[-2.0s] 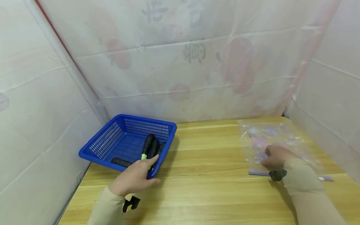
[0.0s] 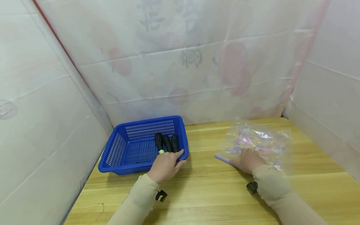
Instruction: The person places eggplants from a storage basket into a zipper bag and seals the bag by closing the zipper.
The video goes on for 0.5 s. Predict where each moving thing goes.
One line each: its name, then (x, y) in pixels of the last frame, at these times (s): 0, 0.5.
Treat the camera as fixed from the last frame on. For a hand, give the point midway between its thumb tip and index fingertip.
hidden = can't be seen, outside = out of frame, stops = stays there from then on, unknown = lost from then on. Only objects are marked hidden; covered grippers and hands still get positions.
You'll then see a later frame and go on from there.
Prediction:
right hand: (243, 160) (243, 170)

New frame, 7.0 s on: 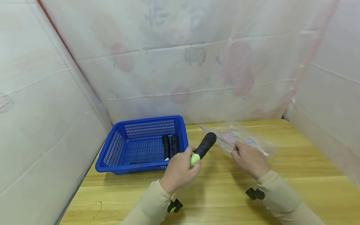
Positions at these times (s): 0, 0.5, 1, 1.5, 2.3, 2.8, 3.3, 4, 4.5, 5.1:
clear patterned zipper bag: hidden (238, 140) (228, 142) (228, 150) (231, 155) (232, 155) (231, 155) (232, 157) (228, 157) (226, 155)
dark eggplant with large green stem: hidden (209, 151) (211, 158) (215, 164) (218, 170) (223, 168) (223, 169) (225, 153) (217, 148) (215, 146)

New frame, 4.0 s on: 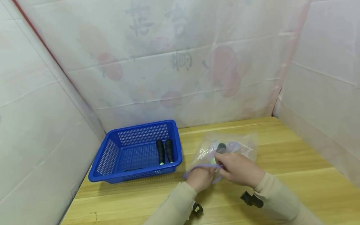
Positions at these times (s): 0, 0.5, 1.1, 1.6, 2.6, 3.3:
clear patterned zipper bag: (223, 156) (219, 157) (218, 155) (217, 154) (218, 151) (224, 146)
dark eggplant with large green stem: (218, 153) (210, 149) (208, 147) (209, 147) (213, 146) (217, 144)
left hand: (220, 172) (214, 165) (213, 164) (211, 166) (221, 171) (216, 165)
right hand: (227, 168) (227, 173) (233, 177) (234, 179) (233, 169) (243, 155)

